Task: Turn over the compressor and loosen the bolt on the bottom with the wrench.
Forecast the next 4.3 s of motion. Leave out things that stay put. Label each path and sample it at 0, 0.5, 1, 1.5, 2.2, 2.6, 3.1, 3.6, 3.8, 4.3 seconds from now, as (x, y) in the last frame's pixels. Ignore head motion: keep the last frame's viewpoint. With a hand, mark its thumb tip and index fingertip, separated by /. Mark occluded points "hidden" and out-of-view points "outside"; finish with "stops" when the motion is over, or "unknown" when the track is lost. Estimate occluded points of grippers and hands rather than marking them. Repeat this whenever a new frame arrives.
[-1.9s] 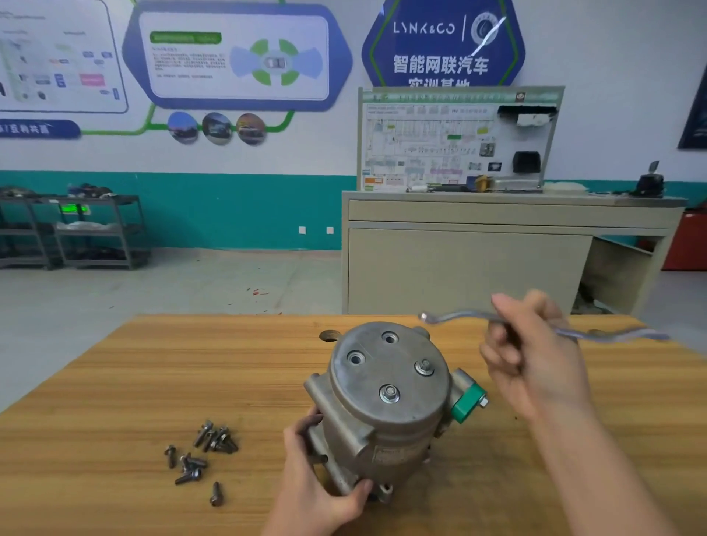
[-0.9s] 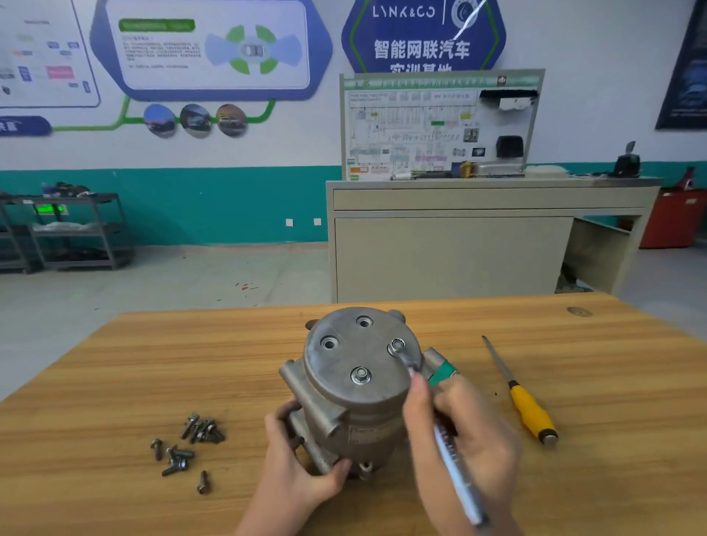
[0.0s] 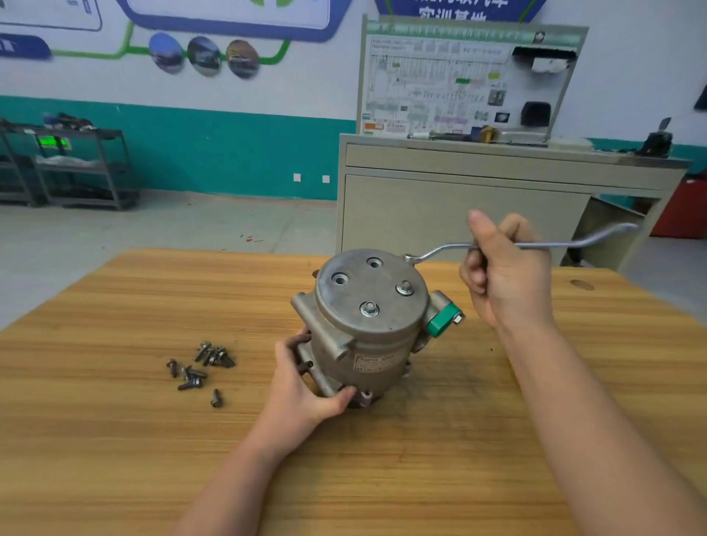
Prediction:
grey metal compressor: (365, 326) (370, 323) (368, 320) (372, 324) (371, 323) (369, 324) (376, 324) (381, 324) (373, 326) (373, 326)
silver offset ring wrench: (521, 245) (531, 329) (482, 333) (525, 343) (522, 237) (515, 333) (525, 323) (463, 225) (521, 244) (534, 302)
right hand: (469, 213)/(496, 251) (472, 261)/(480, 309) (444, 269)/(462, 325) (458, 292)/(483, 320) (466, 212)/(505, 242) (459, 269)/(470, 320) (469, 290)/(492, 307) (455, 192)/(454, 223) (482, 214)/(484, 231) (490, 260)/(474, 268)

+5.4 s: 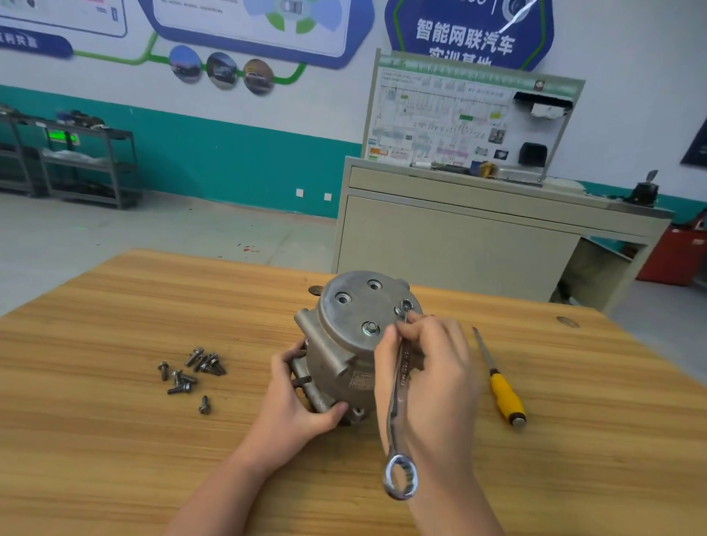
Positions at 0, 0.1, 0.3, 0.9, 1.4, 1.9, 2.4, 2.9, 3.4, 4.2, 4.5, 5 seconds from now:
silver offset ring wrench: (399, 381) (391, 375) (374, 355) (478, 292) (519, 344) (509, 355) (499, 365) (440, 254) (504, 371) (502, 326) (432, 262) (526, 317)
right hand: (392, 329)/(391, 337) (387, 325)/(389, 333) (378, 315)/(382, 329) (465, 277)/(461, 284) (486, 287)/(488, 326) unknown

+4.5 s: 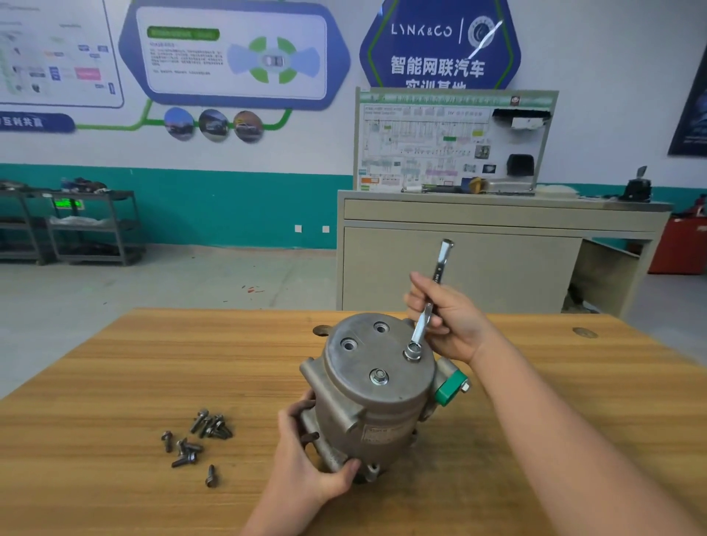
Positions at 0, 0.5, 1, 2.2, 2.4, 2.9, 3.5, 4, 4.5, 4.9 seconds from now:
silver offset ring wrench: (432, 296) (538, 350) (470, 440) (528, 316) (529, 364) (484, 452) (443, 295) (521, 375) (479, 432) (521, 402)
right hand: (412, 274)/(422, 299) (463, 308)/(490, 349) (434, 352)/(420, 377) (482, 273)/(505, 309) (481, 309)/(506, 363) (445, 369)/(445, 413) (434, 249)/(442, 286) (483, 317)/(474, 361) (442, 352)/(436, 399) (476, 342)/(481, 385)

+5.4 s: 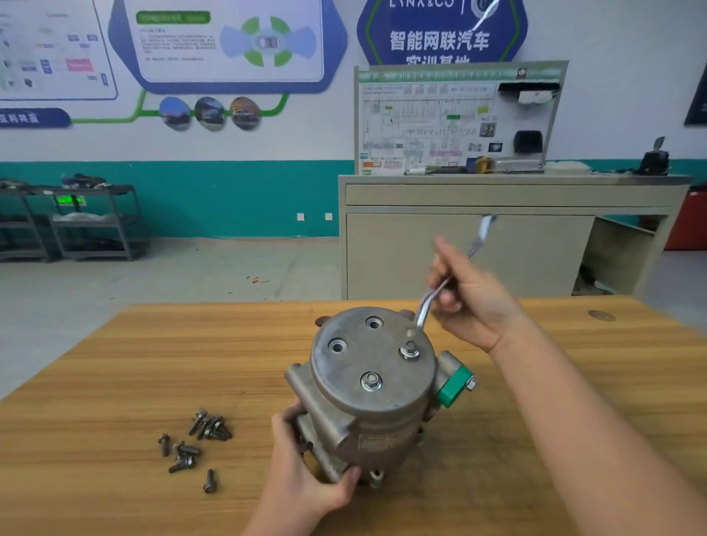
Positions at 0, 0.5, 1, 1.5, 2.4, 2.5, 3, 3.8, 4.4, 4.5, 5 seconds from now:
grey metal compressor: (368, 396) (370, 393) (376, 394) (375, 396) (367, 393) (366, 393) (368, 394) (373, 394) (367, 395) (368, 395) (382, 387)
silver offset ring wrench: (451, 277) (555, 411) (535, 440) (438, 282) (502, 440) (481, 447) (549, 386) (557, 327) (525, 437) (532, 442) (526, 421)
silver hex bolt: (410, 350) (414, 347) (420, 347) (417, 348) (414, 349) (413, 349) (414, 349) (415, 349) (412, 350) (413, 350) (433, 335)
left hand: (364, 479)/(313, 405) (367, 480)/(312, 406) (372, 480)/(315, 403) (372, 487)/(315, 404) (369, 479)/(311, 407) (369, 478)/(311, 407) (365, 477)/(314, 407) (369, 479)/(317, 406) (367, 482)/(312, 406) (370, 484)/(311, 405) (407, 465)/(327, 399)
right hand: (433, 238)/(445, 269) (474, 326)/(501, 383) (476, 360)/(495, 408) (419, 261)/(420, 289) (460, 342)/(452, 392) (436, 347)/(438, 400) (479, 341)/(481, 366) (513, 302)/(489, 312) (471, 378)/(450, 370) (468, 373)/(448, 366) (493, 357)/(493, 346)

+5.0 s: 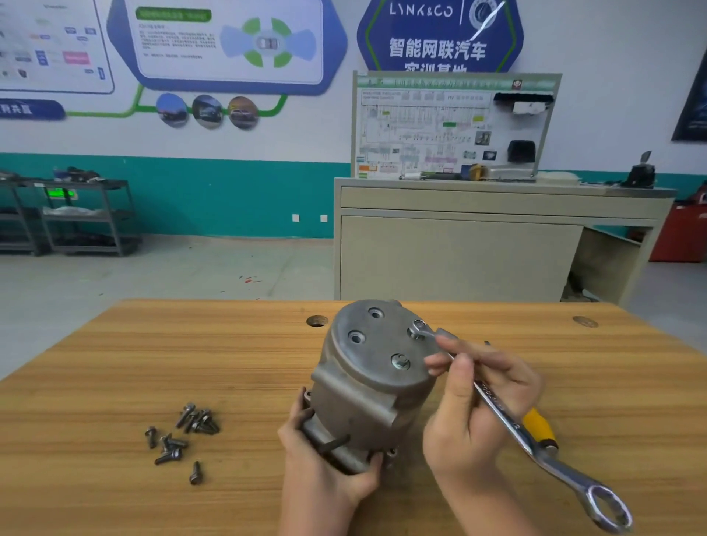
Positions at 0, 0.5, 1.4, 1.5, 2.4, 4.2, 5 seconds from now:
grey metal compressor: (368, 384) (385, 356) (391, 355) (391, 358) (380, 372) (372, 368) (375, 368)
silver offset ring wrench: (500, 413) (522, 331) (554, 327) (552, 331) (520, 341) (494, 361) (499, 339)
silver hex bolt: (418, 332) (429, 311) (431, 306) (429, 308) (412, 319) (403, 321) (405, 323)
left hand: (390, 460)/(314, 395) (373, 412)/(337, 359) (380, 408)/(337, 320) (383, 404)/(341, 317) (381, 385)/(338, 323) (389, 390)/(326, 332) (397, 394)/(330, 334)
right hand: (472, 352)/(473, 343) (498, 316)/(509, 313) (534, 300)/(527, 302) (525, 306)/(520, 304) (494, 316)/(501, 312) (466, 319)/(480, 313) (487, 316)/(478, 314)

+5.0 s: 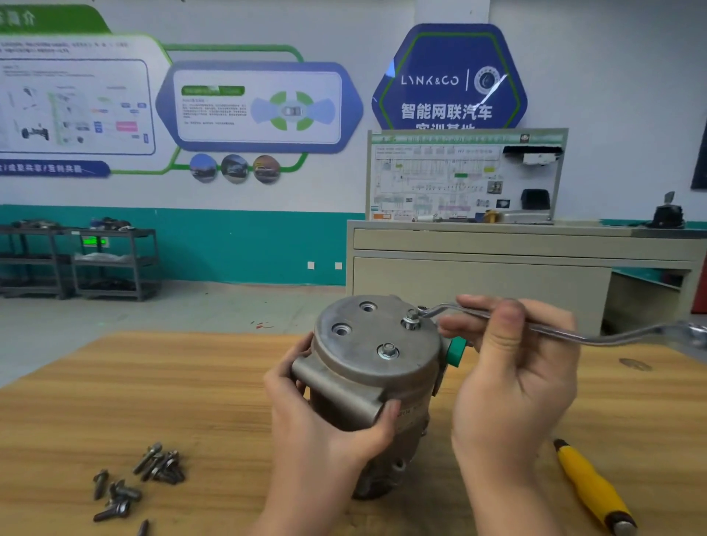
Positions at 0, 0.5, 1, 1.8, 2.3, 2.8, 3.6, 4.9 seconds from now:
grey metal compressor: (376, 389) (377, 391) (373, 392) (375, 389) (352, 375) (376, 391) stops
silver offset ring wrench: (541, 329) (523, 340) (552, 337) (566, 308) (385, 370) (530, 310) (533, 322) (562, 315)
left hand: (404, 425)/(321, 345) (403, 421)/(322, 343) (387, 413)/(318, 338) (393, 418)/(317, 342) (415, 430)/(323, 350) (372, 407)/(322, 336) (402, 417)/(327, 343) (401, 422)/(319, 345)
right hand: (521, 299)/(508, 296) (472, 303)/(453, 301) (556, 305)/(527, 306) (560, 280)/(550, 286) (378, 327)/(377, 329) (529, 281)/(519, 282) (490, 292)/(479, 297) (530, 288)/(519, 293)

